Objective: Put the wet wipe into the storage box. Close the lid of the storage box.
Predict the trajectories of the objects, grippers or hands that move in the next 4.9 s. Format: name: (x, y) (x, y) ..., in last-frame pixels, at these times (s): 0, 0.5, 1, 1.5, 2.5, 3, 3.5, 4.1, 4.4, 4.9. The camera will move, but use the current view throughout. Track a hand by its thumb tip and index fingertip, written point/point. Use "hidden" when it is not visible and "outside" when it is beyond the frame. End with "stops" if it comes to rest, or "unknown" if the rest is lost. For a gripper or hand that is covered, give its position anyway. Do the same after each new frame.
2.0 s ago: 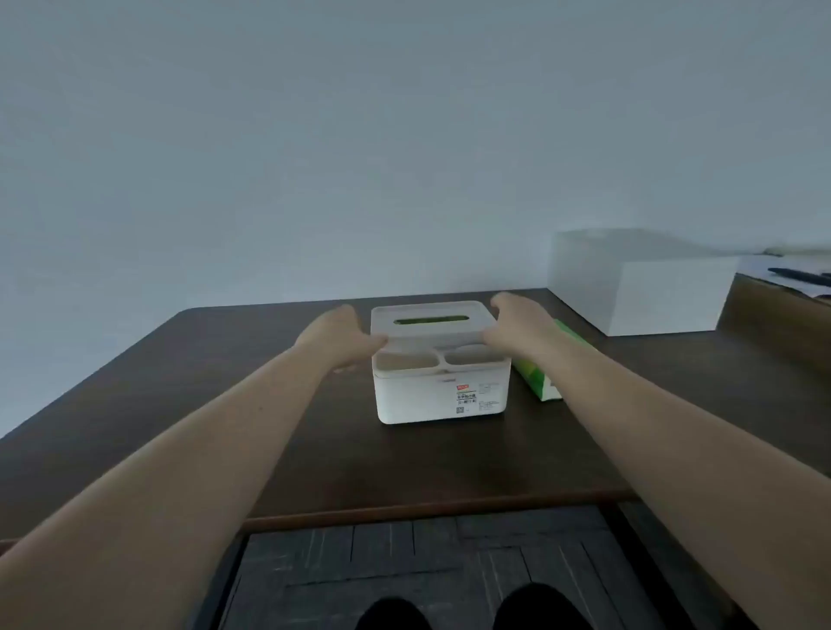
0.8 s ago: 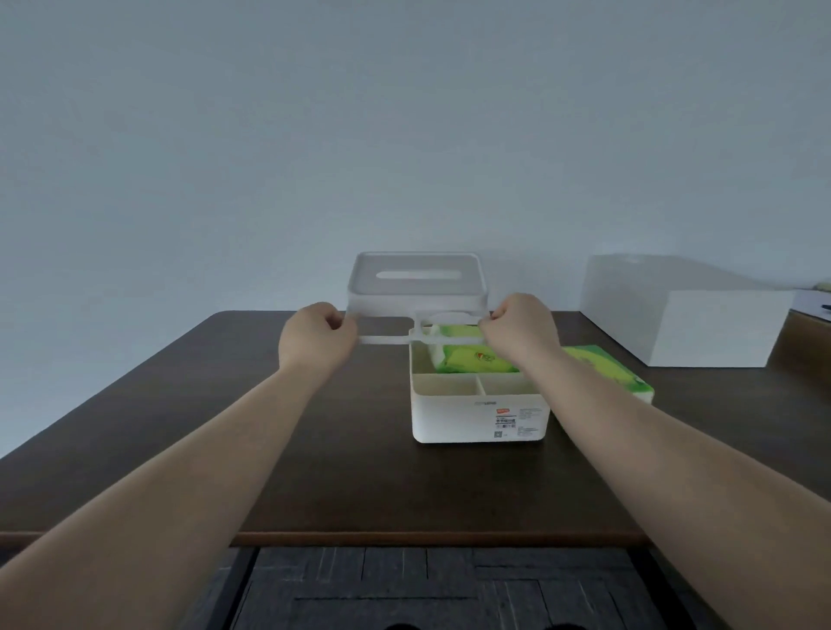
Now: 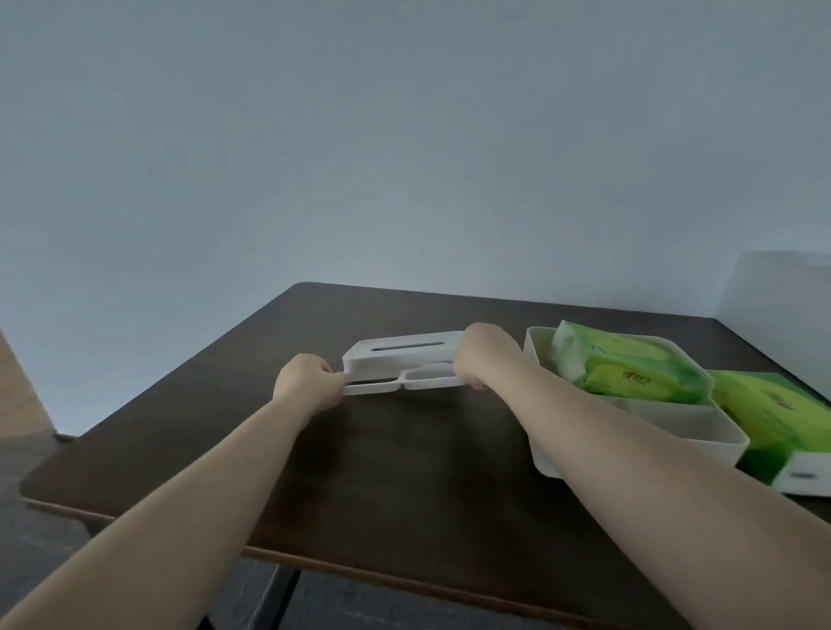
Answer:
white slotted box lid: (405, 361) (413, 363) (413, 363) (413, 363) (413, 363) (413, 363) (413, 363) (413, 363) (415, 371) (416, 344)
light green wipe pack: (628, 364) (628, 364) (628, 364) (655, 363) (558, 315) (547, 316) (547, 323) stops
green and yellow wet wipe pack: (775, 426) (775, 426) (775, 426) (772, 433) (722, 305) (646, 352) (640, 365) stops
left hand: (332, 382)/(334, 398) (363, 348)/(355, 354) (565, 319)/(540, 339) (566, 342)/(572, 344) (510, 308)/(500, 314) (495, 335)/(495, 334) (472, 322)/(471, 322) (339, 375)/(339, 379) (339, 382)/(334, 386) (336, 365)/(340, 375)
right hand: (477, 374)/(473, 373) (498, 339)/(504, 361) (683, 332)/(678, 316) (703, 404)/(752, 373) (704, 326)/(703, 250) (619, 364)/(581, 309) (615, 353)/(591, 344) (484, 353)/(469, 352) (478, 389)/(480, 370) (484, 357)/(477, 348)

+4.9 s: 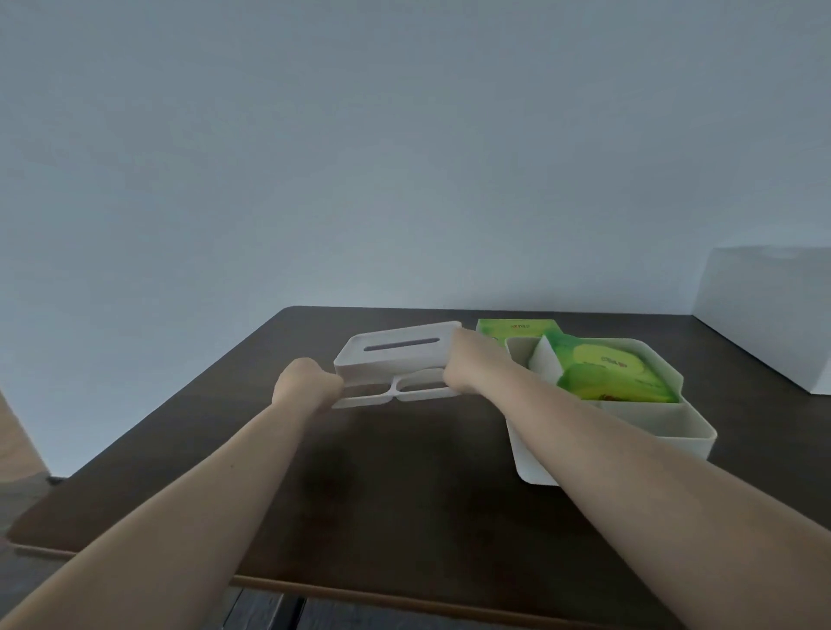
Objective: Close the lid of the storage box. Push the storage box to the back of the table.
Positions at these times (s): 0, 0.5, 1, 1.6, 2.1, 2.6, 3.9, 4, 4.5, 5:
white slotted box lid: (397, 361) (516, 316) (599, 357) (588, 376) (592, 376) (587, 375) (580, 377) (580, 377) (593, 378) (612, 366)
white plastic storage box: (613, 422) (613, 422) (613, 422) (613, 422) (613, 422) (613, 422) (613, 422) (613, 422) (611, 448) (630, 430)
green and yellow wet wipe pack: (605, 370) (605, 370) (605, 370) (605, 370) (605, 370) (605, 370) (605, 370) (605, 370) (612, 365) (632, 353)
left hand: (322, 388)/(326, 397) (437, 338)/(436, 354) (505, 382)/(510, 385) (540, 369)/(508, 364) (536, 349)/(526, 339) (529, 358)/(515, 338) (516, 349)/(518, 345) (517, 349)/(513, 338) (546, 420)/(527, 427) (530, 389)/(532, 408)
right hand: (463, 369)/(458, 362) (602, 332)/(578, 290) (719, 390)/(667, 345) (706, 404)/(651, 363) (711, 404)/(649, 362) (683, 385)/(656, 361) (664, 351)/(645, 335) (664, 354)/(644, 339) (701, 428)/(692, 447) (727, 417)/(702, 424)

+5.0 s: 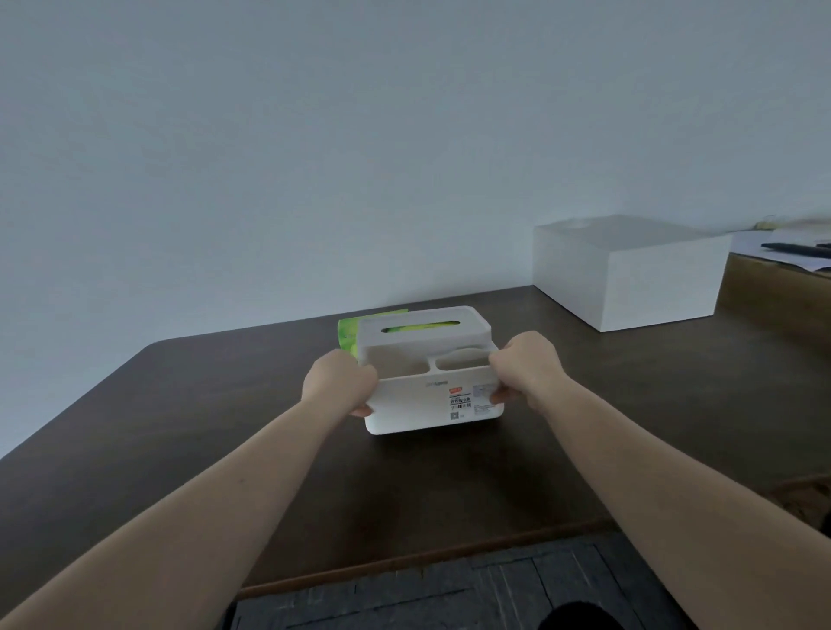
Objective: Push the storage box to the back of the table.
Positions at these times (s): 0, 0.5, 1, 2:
white slotted box lid: (425, 340) (487, 299) (500, 274) (512, 262)
white plastic storage box: (432, 391) (492, 339) (505, 306) (516, 289)
green and yellow wet wipe pack: (421, 326) (503, 258) (502, 237) (502, 240)
left hand: (355, 374)/(361, 391) (433, 321)/(435, 337) (457, 296)/(461, 307) (475, 275)/(482, 302)
right hand: (509, 363)/(495, 374) (547, 319)/(540, 326) (552, 293)/(549, 293) (554, 292)/(556, 282)

